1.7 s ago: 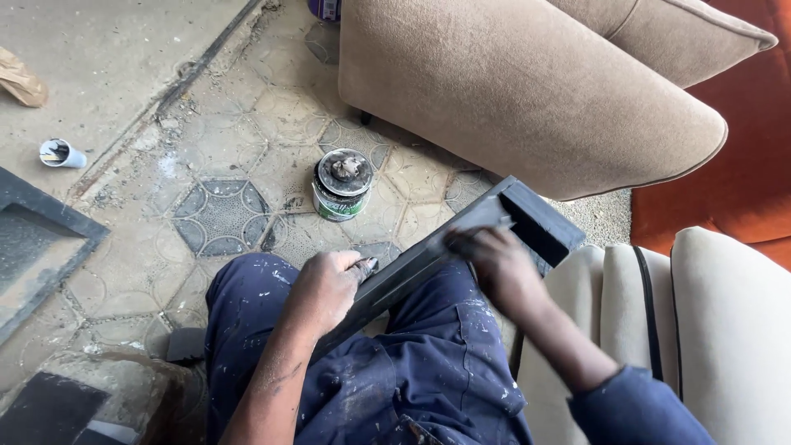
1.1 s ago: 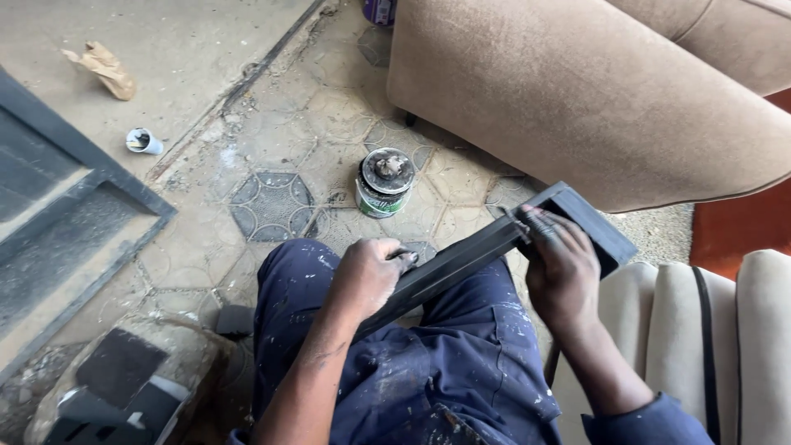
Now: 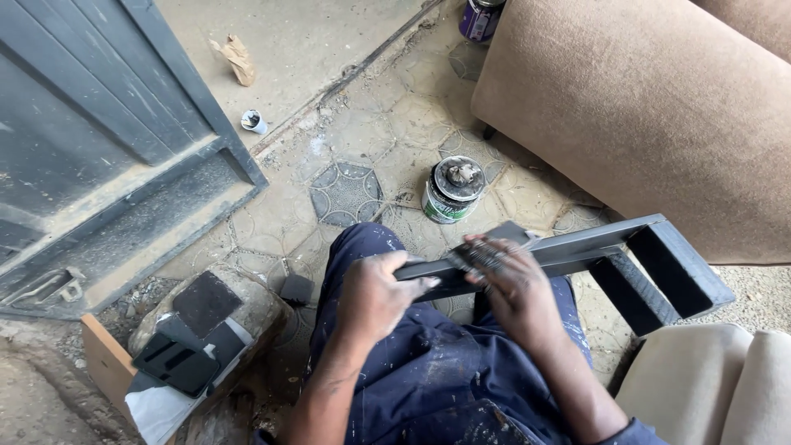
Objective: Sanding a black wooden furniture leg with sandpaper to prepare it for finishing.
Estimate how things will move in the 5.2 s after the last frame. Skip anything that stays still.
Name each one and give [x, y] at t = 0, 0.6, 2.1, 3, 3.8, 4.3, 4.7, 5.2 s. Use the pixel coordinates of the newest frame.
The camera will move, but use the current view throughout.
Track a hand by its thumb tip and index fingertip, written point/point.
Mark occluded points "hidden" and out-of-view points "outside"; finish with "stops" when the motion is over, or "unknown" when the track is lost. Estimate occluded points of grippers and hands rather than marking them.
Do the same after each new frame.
black wooden furniture leg: [569, 251] [585, 236] [595, 231] [404, 238] [433, 249] [448, 251] stops
folded dark sandpaper: [491, 245] [551, 233] outside [670, 264] [609, 286] [611, 290] [620, 284] [600, 287]
left hand: [430, 288]/[427, 271] [530, 307]/[533, 263] [538, 254]/[619, 201] [511, 272]/[497, 250] [534, 274]/[527, 274] [543, 276]/[534, 273] stops
right hand: [466, 276]/[465, 260] [558, 232]/[541, 253] outside [703, 261]/[681, 260] [591, 314]/[608, 272] [594, 308]/[603, 281] [595, 302]/[603, 276] [596, 302]/[591, 289]

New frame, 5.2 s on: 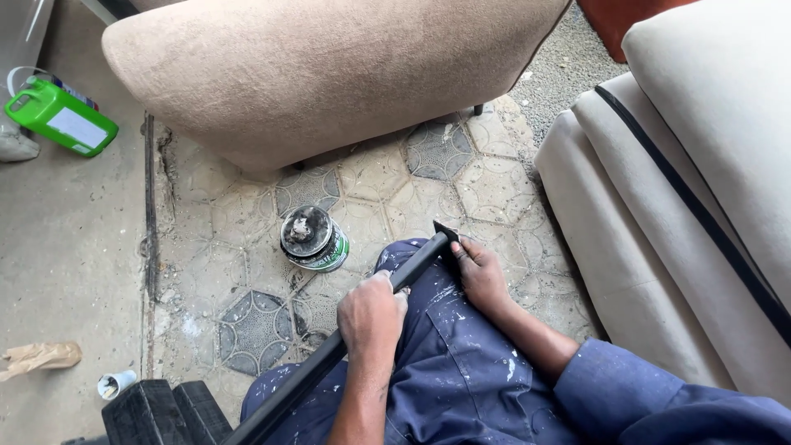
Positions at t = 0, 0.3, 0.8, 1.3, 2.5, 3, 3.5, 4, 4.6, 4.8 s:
black wooden furniture leg: [309, 373] [311, 373] [306, 374] [303, 375] [304, 378] [300, 377] [296, 379] [289, 384] [284, 384] [283, 381]
folded dark sandpaper: [447, 234] [434, 244] [444, 235] [438, 233] [446, 256] [440, 257] [447, 259] [441, 254] [451, 240] [476, 223]
right hand: [456, 249]/[445, 241] [432, 273]/[413, 255] [457, 258]/[438, 231] [446, 250]/[435, 237] [429, 233]/[441, 244] [423, 244]/[446, 251] [432, 228]/[445, 239] [427, 229]/[446, 239] [446, 214]/[455, 226] [472, 207]/[481, 209]

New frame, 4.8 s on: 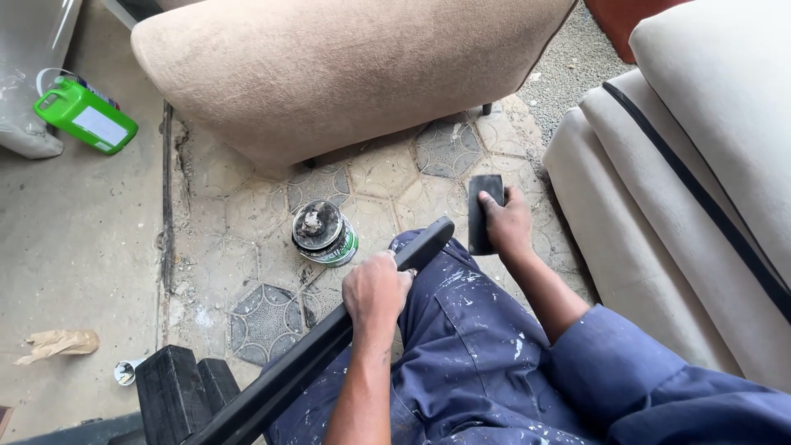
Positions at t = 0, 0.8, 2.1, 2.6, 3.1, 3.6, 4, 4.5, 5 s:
black wooden furniture leg: [297, 358] [303, 358] [299, 361] [294, 365] [298, 357] [298, 355] [296, 341] [311, 292] [300, 300]
folded dark sandpaper: [483, 213] [455, 224] [458, 223] [445, 217] [451, 210] [461, 202] [408, 227] [404, 223] [415, 226]
left hand: [394, 274]/[396, 269] [395, 274]/[394, 264] [396, 269]/[398, 269] [396, 262]/[394, 263] [395, 264]/[395, 264] [393, 261]/[393, 261] [401, 260]/[377, 238] [352, 316]/[331, 277] [332, 309]/[328, 286]
right hand: [479, 196]/[488, 199] [462, 235]/[455, 244] [459, 210]/[454, 222] [450, 210]/[448, 209] [458, 207]/[450, 211] [469, 202]/[456, 204] [407, 206]/[414, 218] [403, 198]/[417, 212] [413, 206]/[417, 214]

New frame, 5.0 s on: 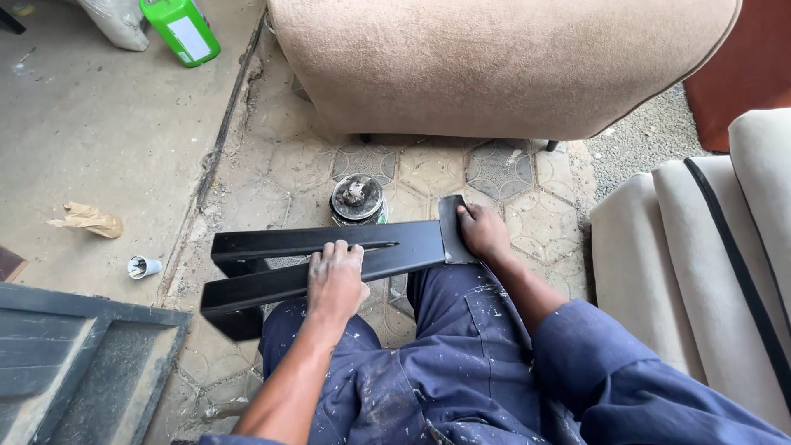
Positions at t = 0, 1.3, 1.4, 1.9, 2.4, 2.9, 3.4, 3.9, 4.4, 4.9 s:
black wooden furniture leg: [324, 260] [295, 309] [294, 308] [302, 301] [295, 304] [298, 303] [300, 303] [302, 307] [305, 303] [305, 301]
folded dark sandpaper: [454, 230] [481, 229] [480, 225] [496, 228] [469, 229] [493, 222] [495, 224] [517, 247] [541, 239] [499, 226]
left hand: [351, 279]/[354, 257] [388, 267]/[391, 271] [389, 267]/[392, 269] [392, 264]/[392, 265] [390, 268]/[393, 270] [389, 267]/[394, 268] [388, 266]/[393, 268] [391, 267]/[395, 269] [389, 262]/[394, 263] [390, 257]/[394, 262]
right hand: [459, 209]/[458, 219] [484, 245]/[474, 225] [477, 245]/[469, 227] [501, 242]/[494, 241] [473, 241]/[466, 235] [500, 225]/[493, 230] [502, 229]/[494, 239] [494, 227]/[516, 234] [532, 215]/[545, 225] [497, 234]/[493, 222]

